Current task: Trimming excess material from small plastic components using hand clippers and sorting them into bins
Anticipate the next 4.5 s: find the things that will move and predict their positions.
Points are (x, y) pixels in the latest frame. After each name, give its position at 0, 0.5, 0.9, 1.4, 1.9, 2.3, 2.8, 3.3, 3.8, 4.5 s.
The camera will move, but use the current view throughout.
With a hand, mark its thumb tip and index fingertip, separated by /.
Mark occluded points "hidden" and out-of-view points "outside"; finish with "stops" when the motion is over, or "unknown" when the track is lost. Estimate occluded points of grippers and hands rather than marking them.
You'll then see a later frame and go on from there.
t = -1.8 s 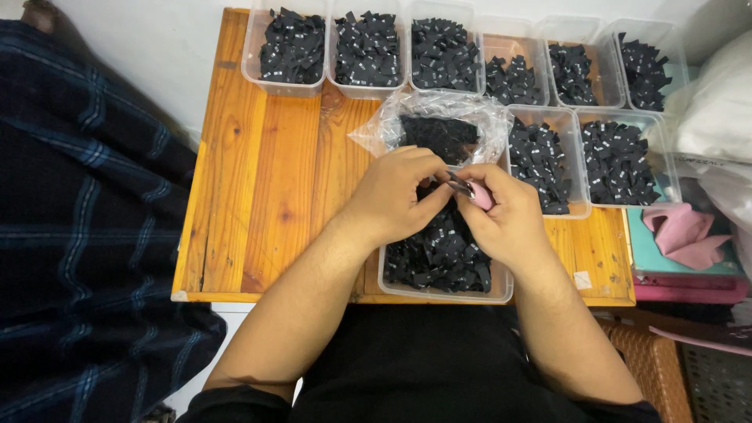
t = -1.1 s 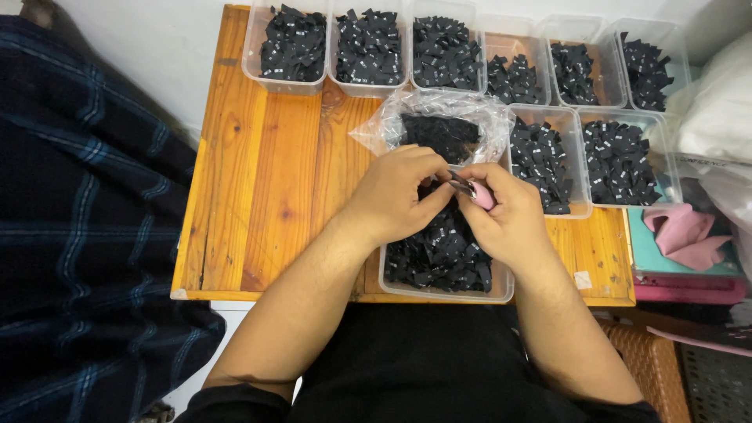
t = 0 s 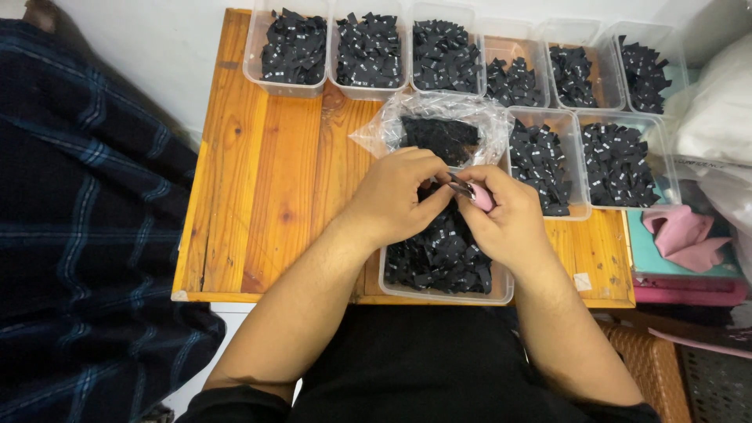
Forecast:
pink-handled thread clippers: (474, 192) (473, 192) (472, 191) (473, 192) (475, 192) (486, 190) stops
small black size label: (444, 180) (443, 179) (442, 179) (445, 179) (448, 178) (459, 180) (459, 179) (459, 182) stops

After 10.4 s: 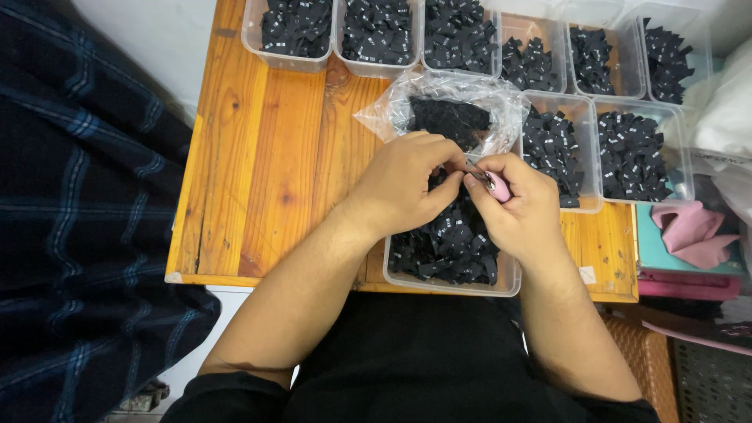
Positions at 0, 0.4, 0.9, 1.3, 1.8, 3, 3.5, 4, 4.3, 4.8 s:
pink-handled thread clippers: (491, 182) (491, 182) (491, 183) (490, 183) (490, 183) (499, 181) (497, 182) (494, 182) (478, 185) (477, 188)
left hand: (462, 173)/(461, 173) (462, 174)/(461, 175) (463, 173)/(462, 175) (462, 175)/(461, 176) (463, 176)/(459, 178) (464, 175)/(456, 179) (463, 173)/(455, 177) (458, 165)/(454, 169) (458, 162)/(455, 165) (459, 170)/(442, 171)
right hand: (469, 178)/(473, 172) (470, 177)/(474, 173) (469, 177)/(472, 173) (469, 178)/(471, 174) (471, 177)/(473, 174) (476, 172)/(477, 174) (476, 173)/(475, 172) (472, 173)/(471, 172) (457, 185)/(464, 165) (451, 196)/(470, 197)

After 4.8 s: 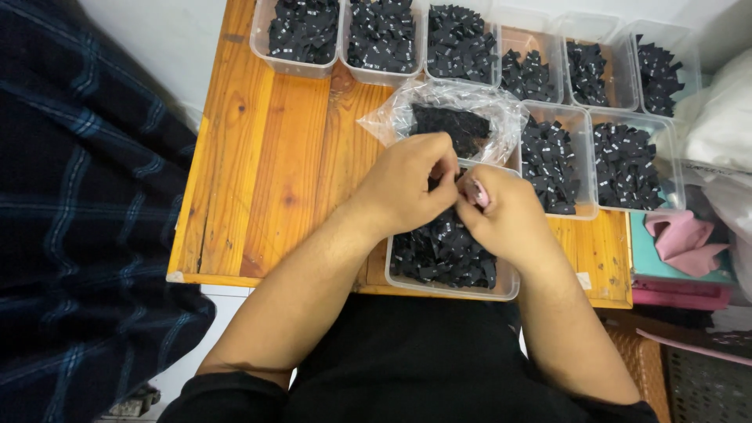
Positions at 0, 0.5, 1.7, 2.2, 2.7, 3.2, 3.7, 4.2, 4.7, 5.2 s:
pink-handled thread clippers: (478, 194) (514, 193) (521, 192) (496, 165) (488, 168) (486, 169) (485, 169) (498, 166) stops
small black size label: (457, 180) (465, 179) (472, 175) (471, 154) (465, 143) (462, 142) (460, 143) (465, 141) (460, 142) (466, 148)
left hand: (462, 174)/(446, 176) (464, 174)/(471, 168) (470, 176)/(470, 176) (462, 160)/(468, 153) (461, 143)/(462, 141) (457, 142)/(461, 143) (457, 145)/(460, 148) (456, 141)/(462, 136) (445, 137)/(466, 141) (460, 145)/(471, 141)
right hand: (453, 200)/(471, 202) (461, 189)/(491, 201) (467, 184)/(493, 201) (502, 165)/(481, 156) (485, 168)/(478, 155) (478, 171)/(476, 161) (476, 170)/(472, 162) (493, 167)/(487, 156) stops

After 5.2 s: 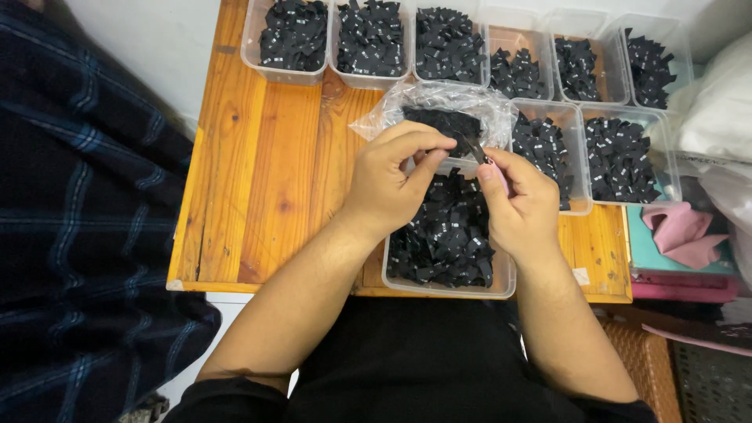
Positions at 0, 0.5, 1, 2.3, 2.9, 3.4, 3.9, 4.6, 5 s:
pink-handled thread clippers: (489, 163) (499, 159) (498, 161) (491, 160) (488, 161) (502, 164) (517, 174) (506, 184) (506, 183)
small black size label: (452, 149) (435, 132) (420, 119) hidden hidden hidden hidden hidden hidden
left hand: (446, 147)/(457, 143) (430, 135)/(436, 122) (423, 129)/(399, 83) (421, 196)/(428, 188) (424, 204)/(427, 198) (446, 165)/(452, 160) (446, 172)/(446, 149) (450, 178)/(449, 151) (449, 178)/(448, 151)
right hand: (486, 167)/(481, 154) (498, 163)/(491, 151) (492, 161)/(488, 147) (484, 162)/(483, 149) (480, 163)/(481, 150) (486, 161)/(485, 141) (480, 159)/(481, 149) (468, 181)/(470, 164) (466, 177)/(467, 172)

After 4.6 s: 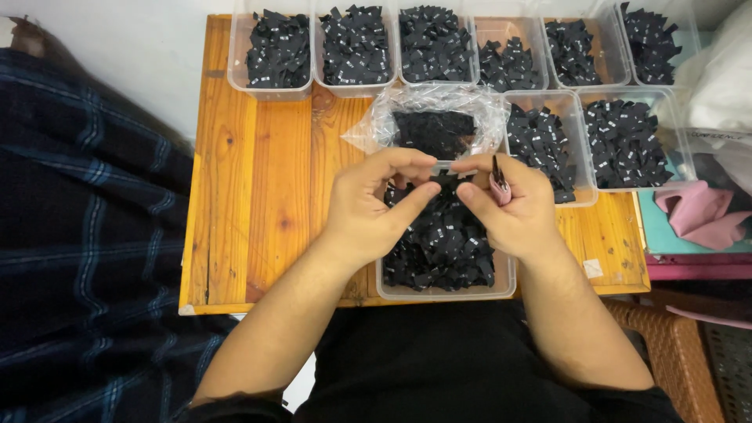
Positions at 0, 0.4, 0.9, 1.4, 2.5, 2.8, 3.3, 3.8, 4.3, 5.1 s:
pink-handled thread clippers: (499, 184) (500, 183) (518, 166) (496, 173) (496, 180) (494, 180) (494, 178) (494, 180) (496, 181) (458, 171)
small black size label: (444, 177) (446, 177) (460, 161) (444, 160) (446, 170) (448, 174) (440, 167) (449, 175) (449, 180) (422, 157)
left hand: (438, 186)/(434, 159) (437, 185)/(434, 159) (448, 183)/(440, 158) (447, 166)/(437, 160) (440, 168)/(438, 155) (443, 172)/(441, 160) (437, 168)/(441, 150) (445, 177)/(449, 162) (443, 176)/(446, 168) (410, 154)/(420, 157)
right hand: (461, 184)/(461, 167) (458, 181)/(459, 176) (476, 164)/(475, 156) (460, 172)/(461, 162) (450, 181)/(456, 176) (454, 178)/(456, 171) (454, 176)/(456, 170) (453, 179)/(456, 172) (456, 180)/(458, 176) (451, 174)/(441, 163)

